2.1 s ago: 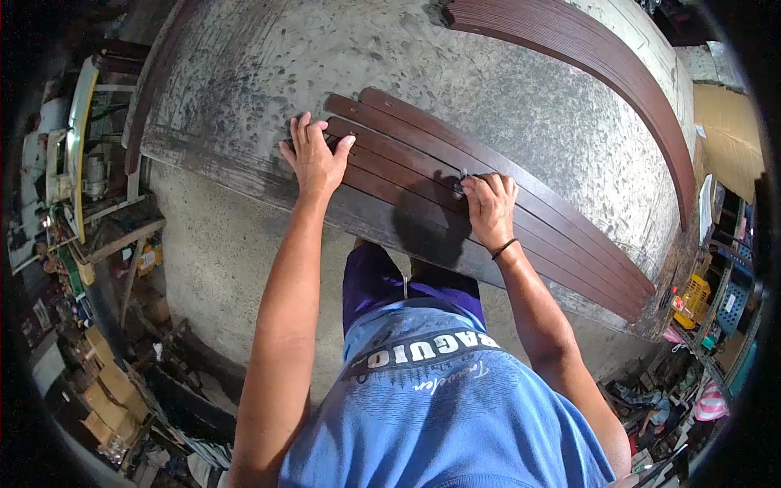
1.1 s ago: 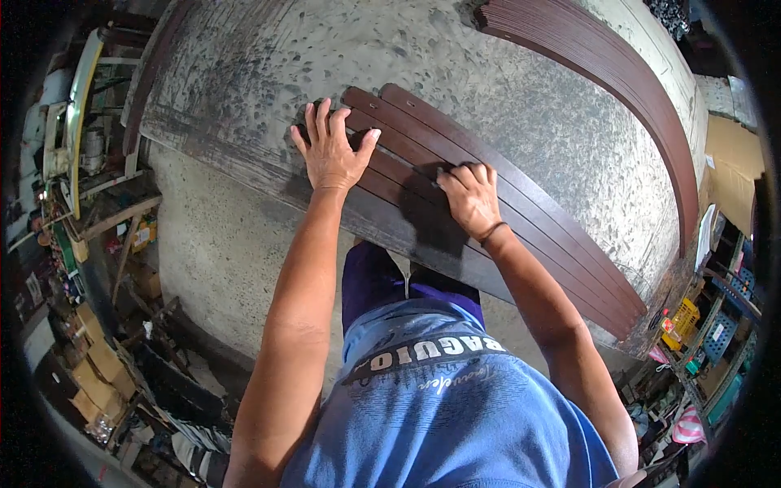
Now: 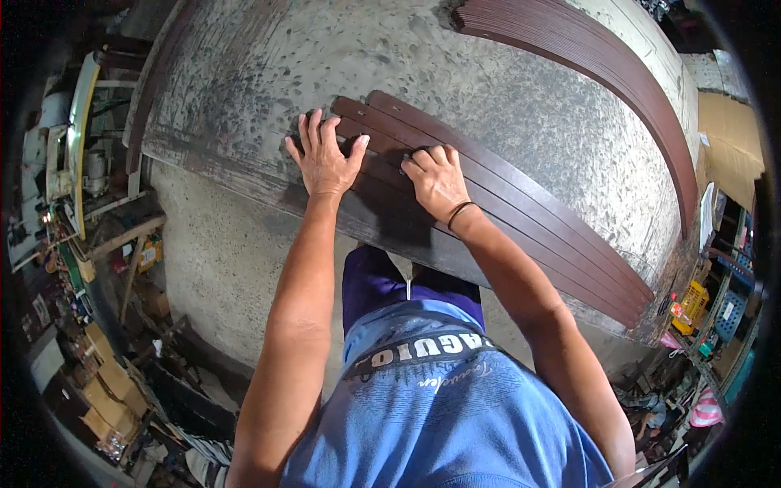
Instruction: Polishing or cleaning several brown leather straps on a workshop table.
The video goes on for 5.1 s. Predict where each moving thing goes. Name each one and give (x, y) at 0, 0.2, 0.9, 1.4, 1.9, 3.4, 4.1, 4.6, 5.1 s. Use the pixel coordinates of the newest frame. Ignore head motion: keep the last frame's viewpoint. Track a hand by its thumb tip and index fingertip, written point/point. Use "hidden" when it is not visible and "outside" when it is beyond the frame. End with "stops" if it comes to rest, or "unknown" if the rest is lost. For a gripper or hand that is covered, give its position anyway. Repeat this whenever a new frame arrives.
small dark grey polishing cloth: (406, 162) (499, 206) (548, 266) (427, 186) (417, 187) (500, 231) (553, 281) (576, 287) (513, 225)
left hand: (364, 139)/(335, 119) (355, 138)/(332, 122) (498, 227)/(509, 190) (354, 132)/(327, 104) unknown
right hand: (413, 175)/(404, 163) (504, 212)/(501, 205) (549, 266)/(551, 264) (434, 200)/(428, 191) (424, 199)/(411, 190) (499, 236)/(497, 231) (558, 280)/(557, 278) (582, 284)/(582, 282) (513, 227)/(517, 220)

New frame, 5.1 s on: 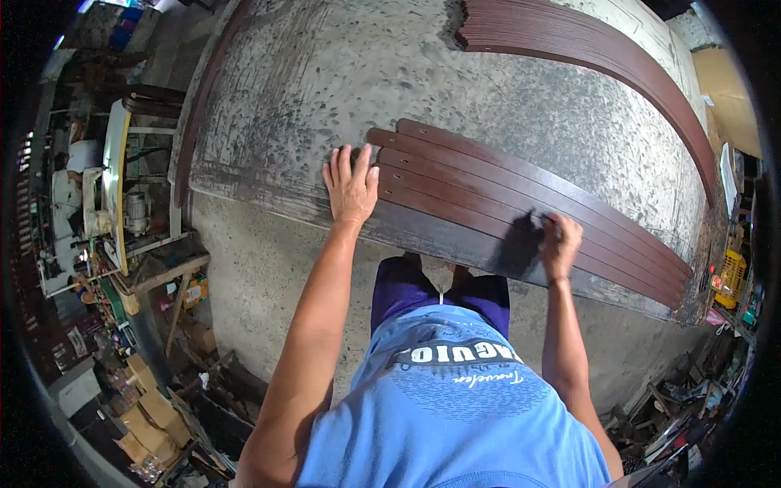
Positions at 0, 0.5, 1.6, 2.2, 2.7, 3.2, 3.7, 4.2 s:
small dark grey polishing cloth: (545, 222) (433, 170) (467, 180) (404, 143) (404, 142) (546, 212) (510, 171) (391, 137)
left hand: (374, 169)/(366, 147) (380, 175)/(383, 155) (382, 178)/(380, 159) (385, 179)/(384, 164) (384, 178)/(383, 162) (391, 174)/(362, 144) (416, 177)/(387, 144) (467, 219)/(457, 172)
right hand: (547, 224)/(549, 217) (437, 178)/(426, 170) (468, 187)/(461, 179) (412, 160)/(404, 155) (416, 162)/(407, 155) (550, 212)/(550, 208) (510, 173)/(512, 168) (401, 148)/(393, 142)

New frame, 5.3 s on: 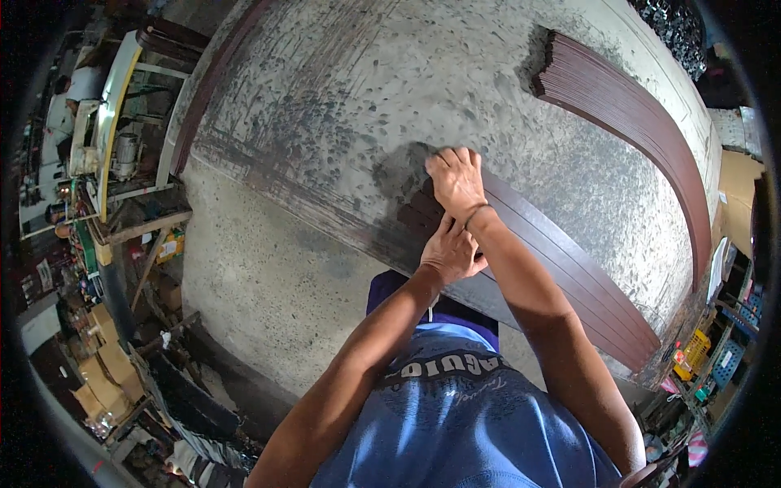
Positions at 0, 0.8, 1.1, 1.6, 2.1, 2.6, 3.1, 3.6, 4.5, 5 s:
small dark grey polishing cloth: (432, 157) (545, 246) (574, 275) (594, 307) (549, 267) (470, 205) (504, 253) hidden hidden hidden
left hand: (485, 258)/(482, 220) (488, 258)/(483, 211) (501, 262)/(498, 216) (445, 177)/(445, 137) (435, 190)/(446, 161) (437, 188)/(447, 163) (430, 180)/(442, 156) (494, 214)/(496, 183) (487, 213)/(489, 182) (513, 219)/(512, 187)
right hand: (436, 174)/(431, 166) (476, 157)/(474, 152) (574, 271)/(575, 270) (589, 303)/(600, 301) (522, 243)/(549, 230) (442, 246)/(475, 220) (476, 279)/(511, 265) (546, 268)/(577, 264) (573, 300)/(594, 296) (573, 324)/(592, 316)

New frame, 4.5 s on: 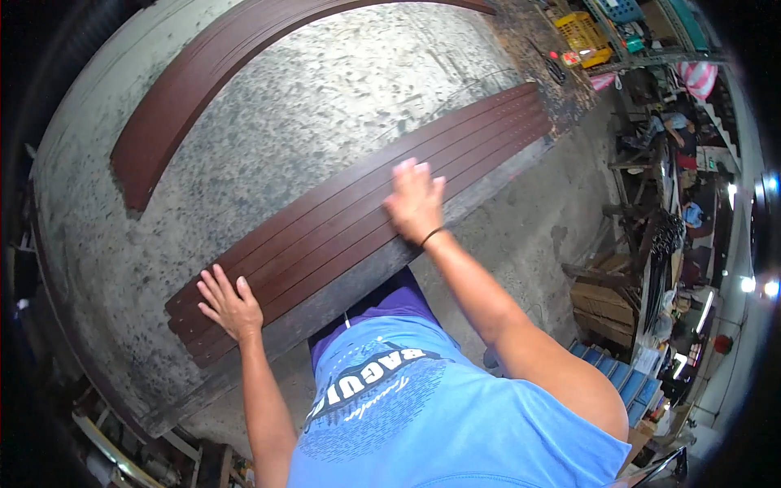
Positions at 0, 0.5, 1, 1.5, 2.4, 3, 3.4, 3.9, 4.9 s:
small dark grey polishing cloth: hidden hidden (402, 164) (457, 120) hidden hidden hidden (361, 222) (541, 116)
left hand: (239, 279)/(215, 266) (253, 257)/(224, 247) (338, 209)/(311, 190) unknown
right hand: (386, 205)/(397, 174) (417, 213)/(425, 181) (413, 199)/(410, 163) (460, 140)/(465, 115) (477, 120)/(484, 99) (481, 117)/(492, 98) (404, 198)/(395, 164) (388, 253)/(380, 214) (545, 124)/(545, 118)

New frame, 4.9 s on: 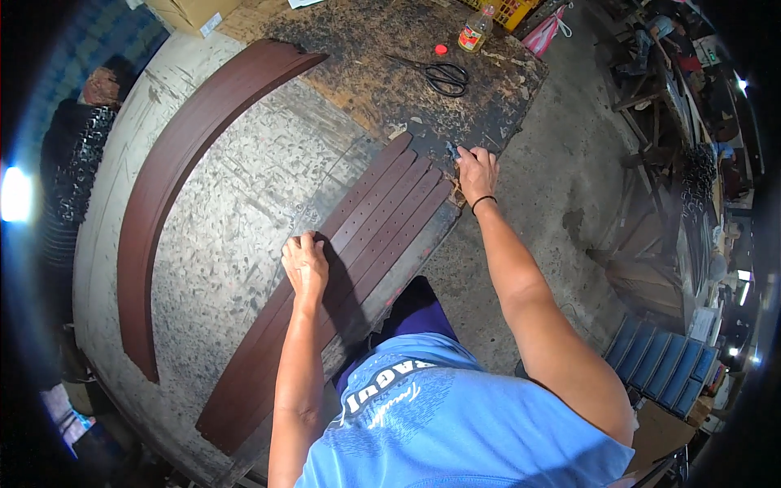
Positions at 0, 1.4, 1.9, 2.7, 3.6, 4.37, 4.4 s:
small dark grey polishing cloth: (453, 150) (409, 138) (375, 184) (391, 174) hidden hidden hidden
right hand: (461, 159)/(461, 149) (373, 185)/(390, 153) (367, 219)/(369, 190) (386, 193)/(393, 159) (314, 344)/(298, 320) (359, 266)/(365, 227) (353, 287)/(351, 249)

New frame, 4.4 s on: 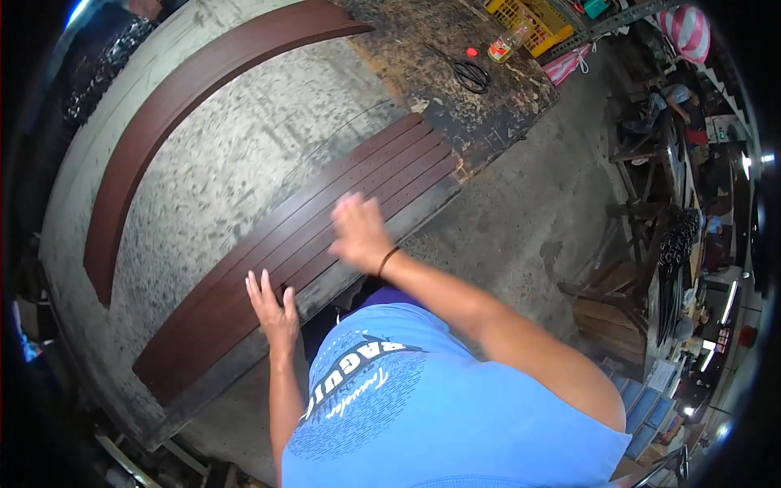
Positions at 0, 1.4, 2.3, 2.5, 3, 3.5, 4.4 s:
small dark grey polishing cloth: hidden (449, 113) (444, 138) (435, 139) (373, 141) stops
left hand: (286, 291)/(264, 273) (300, 254)/(271, 237) (446, 149)/(437, 144) (435, 151)/(429, 145) (334, 178)/(299, 189) (339, 178)/(302, 187) unknown
right hand: (340, 240)/(348, 201) (459, 118)/(461, 113) (449, 139)/(445, 132) (437, 141)/(430, 135) (376, 140)/(369, 138) (377, 142)/(370, 142) (375, 146)/(370, 145)

